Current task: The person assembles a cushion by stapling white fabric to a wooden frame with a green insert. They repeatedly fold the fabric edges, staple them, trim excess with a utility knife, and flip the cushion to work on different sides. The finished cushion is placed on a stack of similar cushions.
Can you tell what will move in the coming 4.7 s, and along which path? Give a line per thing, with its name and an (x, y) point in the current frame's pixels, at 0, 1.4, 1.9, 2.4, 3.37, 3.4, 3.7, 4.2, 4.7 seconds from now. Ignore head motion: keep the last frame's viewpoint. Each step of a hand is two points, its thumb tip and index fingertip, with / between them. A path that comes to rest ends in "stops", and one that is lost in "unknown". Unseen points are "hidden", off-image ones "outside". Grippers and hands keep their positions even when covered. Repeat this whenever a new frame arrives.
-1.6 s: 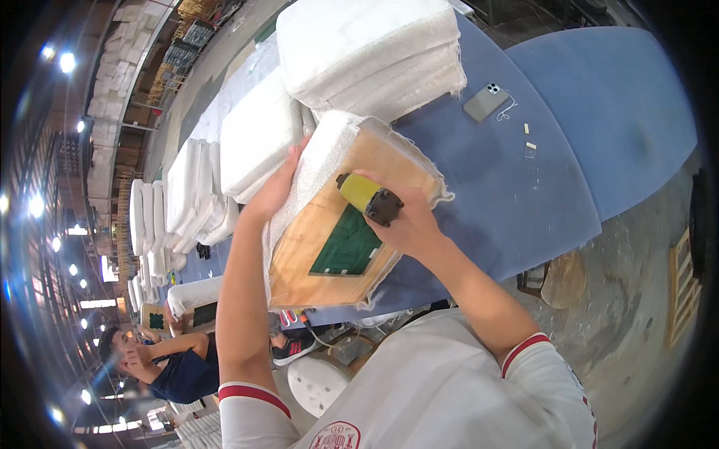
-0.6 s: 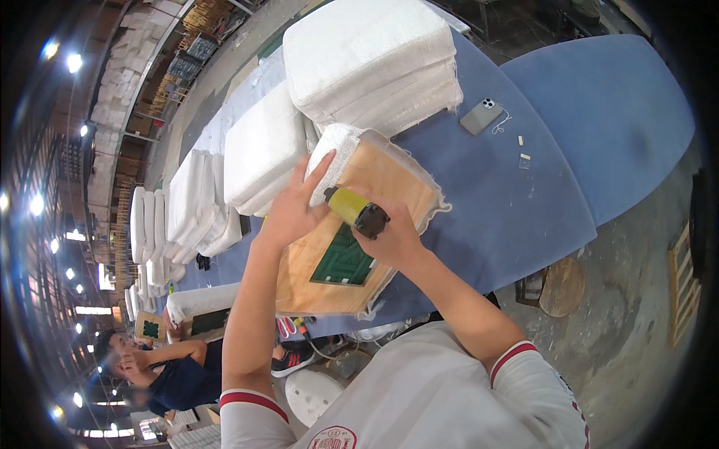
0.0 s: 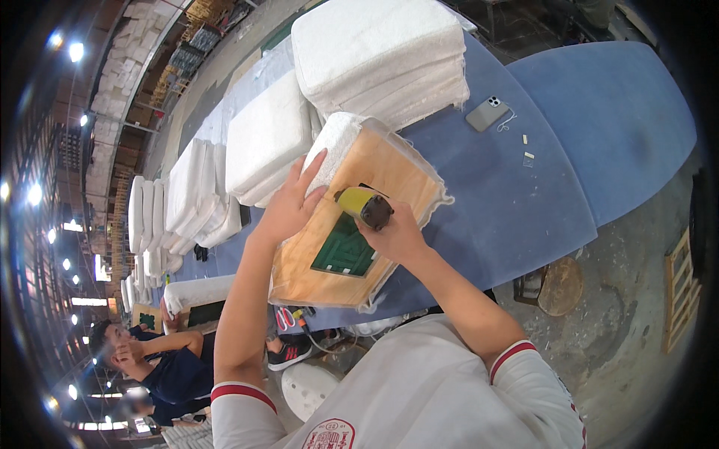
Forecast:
white upholstered cushion with wooden frame and green insert: (353, 216) (344, 218) (339, 220) stops
yellow-green pneumatic staple gun: (364, 205) (352, 218) (342, 229) (342, 237) (336, 253) (335, 254) (329, 254) (318, 262) (324, 266)
left hand: (324, 189)/(320, 150) (314, 207)/(310, 169) (313, 219)/(314, 169) (291, 209)/(294, 180) (288, 220)/(286, 187) (285, 215)/(284, 188) (289, 233)/(287, 201) (292, 252)/(295, 204) (269, 231)/(270, 208)
right hand: (359, 221)/(353, 189) (348, 232)/(343, 200) (340, 246)/(333, 209) (338, 253)/(330, 220) (333, 270)/(324, 235) (334, 271)/(324, 235) (332, 273)/(319, 237) (323, 279)/(309, 241) (326, 280)/(315, 250)

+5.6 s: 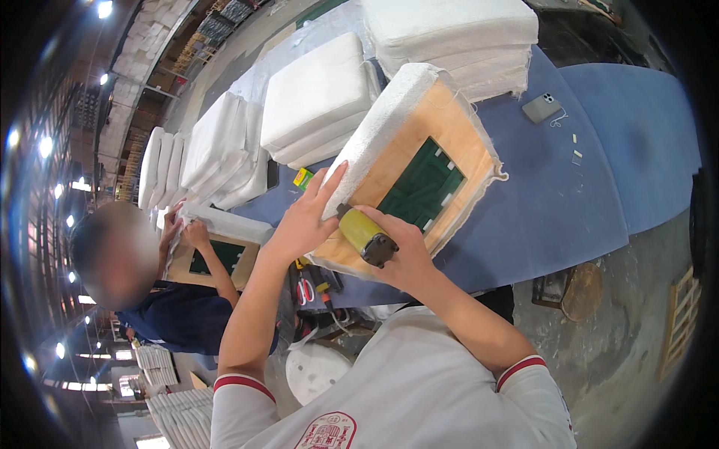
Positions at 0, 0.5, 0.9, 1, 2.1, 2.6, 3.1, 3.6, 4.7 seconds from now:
white upholstered cushion with wooden frame and green insert: (402, 174) (402, 175) (404, 179) (405, 179) (402, 179) (399, 178) (396, 180) (392, 183) (428, 219)
yellow-green pneumatic staple gun: (366, 235) (377, 238) (371, 248) (368, 251) (377, 253) (359, 275) (369, 274) (358, 282) (548, 237)
left hand: (336, 219)/(342, 163) (322, 198)/(319, 171) (331, 225)/(333, 177) (330, 228)/(334, 177) (320, 232)/(316, 195) (329, 249)/(329, 201) (328, 248)/(324, 206) (329, 257)/(329, 207) (397, 314)/(354, 259)
right hand: (369, 254)/(359, 206) (373, 256)/(369, 212) (371, 266)/(363, 217) (371, 273)/(360, 220) (378, 271)/(367, 224) (362, 292)/(351, 238) (371, 288)/(362, 237) (360, 297)/(352, 247) (552, 249)/(558, 221)

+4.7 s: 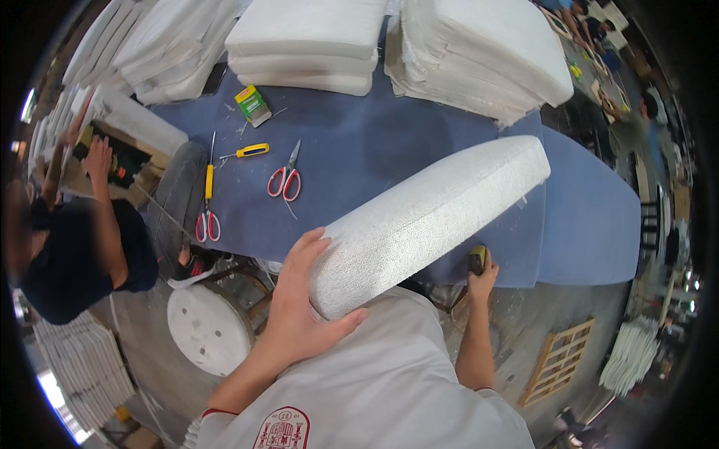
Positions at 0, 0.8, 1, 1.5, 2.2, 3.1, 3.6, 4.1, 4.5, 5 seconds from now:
white upholstered cushion with wooden frame and green insert: (425, 224) (454, 217) (454, 210) (444, 206) (435, 219) (378, 175) (356, 243) (359, 233) (372, 204) (399, 202)
long yellow-handled screwdriver: (210, 175) (210, 175) (210, 175) (210, 175) (210, 175) (210, 175) (210, 175) (218, 170) (244, 209) (355, 233)
left hand: (354, 309)/(327, 239) (379, 290)/(367, 236) (447, 250)/(437, 186) (489, 214)/(463, 158) (376, 216)/(375, 197) (344, 198)/(302, 158) (295, 237)/(294, 195) (234, 179)/(217, 175) (255, 213)/(256, 200) (363, 243)/(365, 228)
right hand: (471, 268)/(485, 247) (516, 195)/(511, 180) (516, 191)/(512, 173) (512, 182)/(508, 165) (513, 187)/(513, 170) (380, 179)/(374, 128) (368, 250)/(368, 183) (402, 233)/(394, 168) (391, 185)/(391, 132) (386, 183)/(377, 127)

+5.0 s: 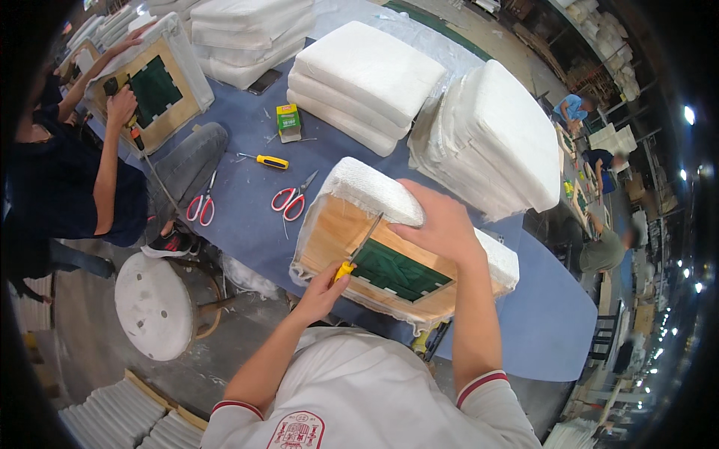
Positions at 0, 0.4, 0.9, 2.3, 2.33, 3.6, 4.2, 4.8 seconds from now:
white upholstered cushion with wooden frame and green insert: (399, 247) (409, 251) (407, 249) (404, 231) (404, 232) (408, 235) (411, 241) (405, 242)
long yellow-handled screwdriver: (348, 264) (346, 262) (343, 260) (365, 239) (365, 241) (346, 243) (333, 247) (352, 248)
left hand: (348, 277)/(353, 266) (348, 273)/(345, 259) (344, 270)/(338, 257) (360, 261)/(360, 246) (359, 260)/(360, 245) (346, 255)/(340, 239) (327, 255)/(324, 245) (354, 260)/(351, 250)
right hand: (395, 228)/(402, 183) (391, 230)/(401, 186) (396, 228)/(404, 186) (406, 213)/(411, 173) (405, 213)/(411, 173) (403, 212)/(409, 173) (406, 239)/(409, 182) (429, 239)/(428, 194)

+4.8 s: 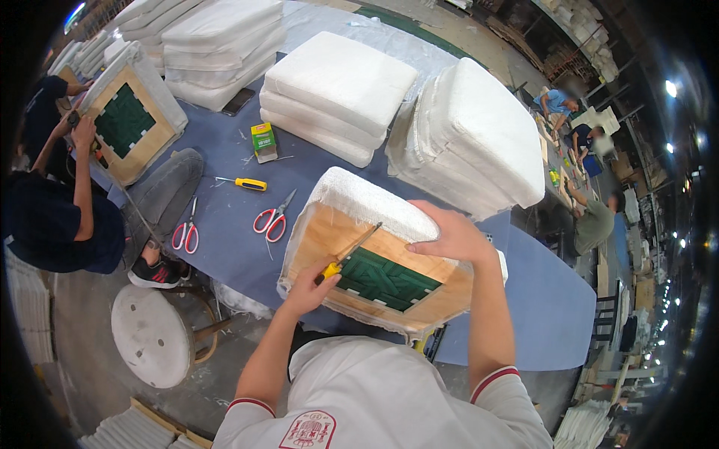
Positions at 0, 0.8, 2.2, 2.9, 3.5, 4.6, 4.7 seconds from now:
white upholstered cushion with wooden frame and green insert: (388, 256) (379, 282) (366, 229) (369, 227) (357, 222) (364, 229) (368, 234)
yellow-green pneumatic staple gun: (427, 343) (427, 343) (367, 299) (350, 299) (388, 286) (388, 285) (394, 291)
long yellow-handled screwdriver: (335, 266) (278, 260) hidden hidden hidden hidden hidden
left hand: (339, 276)/(335, 267) (267, 256)/(283, 243) (279, 194)/(285, 205) (275, 194)/(283, 204) (269, 174)/(275, 182) (282, 209)/(291, 210) (286, 217)/(294, 216)
right hand: (411, 251)/(407, 205) (396, 299)/(363, 260) (345, 305)/(350, 288) (331, 303)/(338, 291) (376, 300)/(378, 294) (380, 299)/(387, 287) (388, 305)/(396, 291)

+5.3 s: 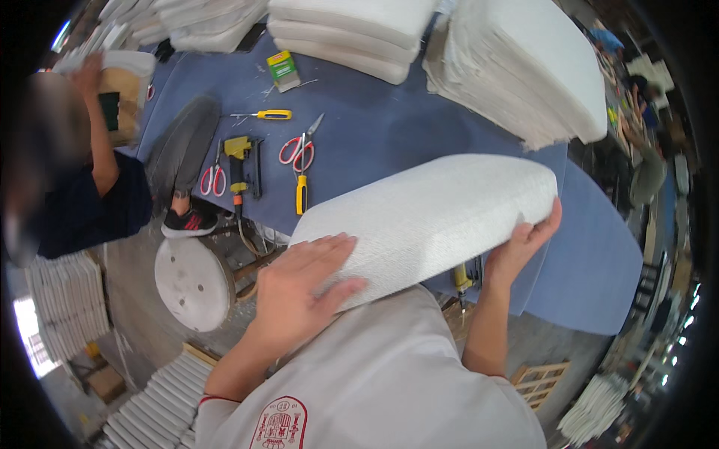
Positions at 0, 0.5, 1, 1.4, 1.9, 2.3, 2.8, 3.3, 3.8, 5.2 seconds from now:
white upholstered cushion with wooden frame and green insert: (421, 230) (462, 221) (460, 227) (461, 226) (459, 228) (450, 234) (426, 235) (407, 217) (453, 163) (429, 224)
wad of white stuffing: hidden hidden hidden hidden hidden hidden hidden (289, 243) (360, 233) hidden
left hand: (358, 284)/(351, 242) (410, 267)/(400, 215) (406, 254)/(406, 206) (425, 254)/(423, 200) (456, 242)/(437, 211) (456, 215)/(446, 205) (303, 206)/(306, 202) (292, 247)/(284, 230) (356, 219)/(335, 164) (386, 302)/(339, 208)
right hand: (523, 220)/(555, 201) (514, 214)/(549, 197) (508, 211)/(543, 195) (472, 240)/(537, 195) (462, 242)/(537, 202) (464, 248)/(536, 208) (511, 212)/(522, 184) (390, 254)/(351, 217) (567, 206)/(589, 194) (388, 295)/(382, 284)

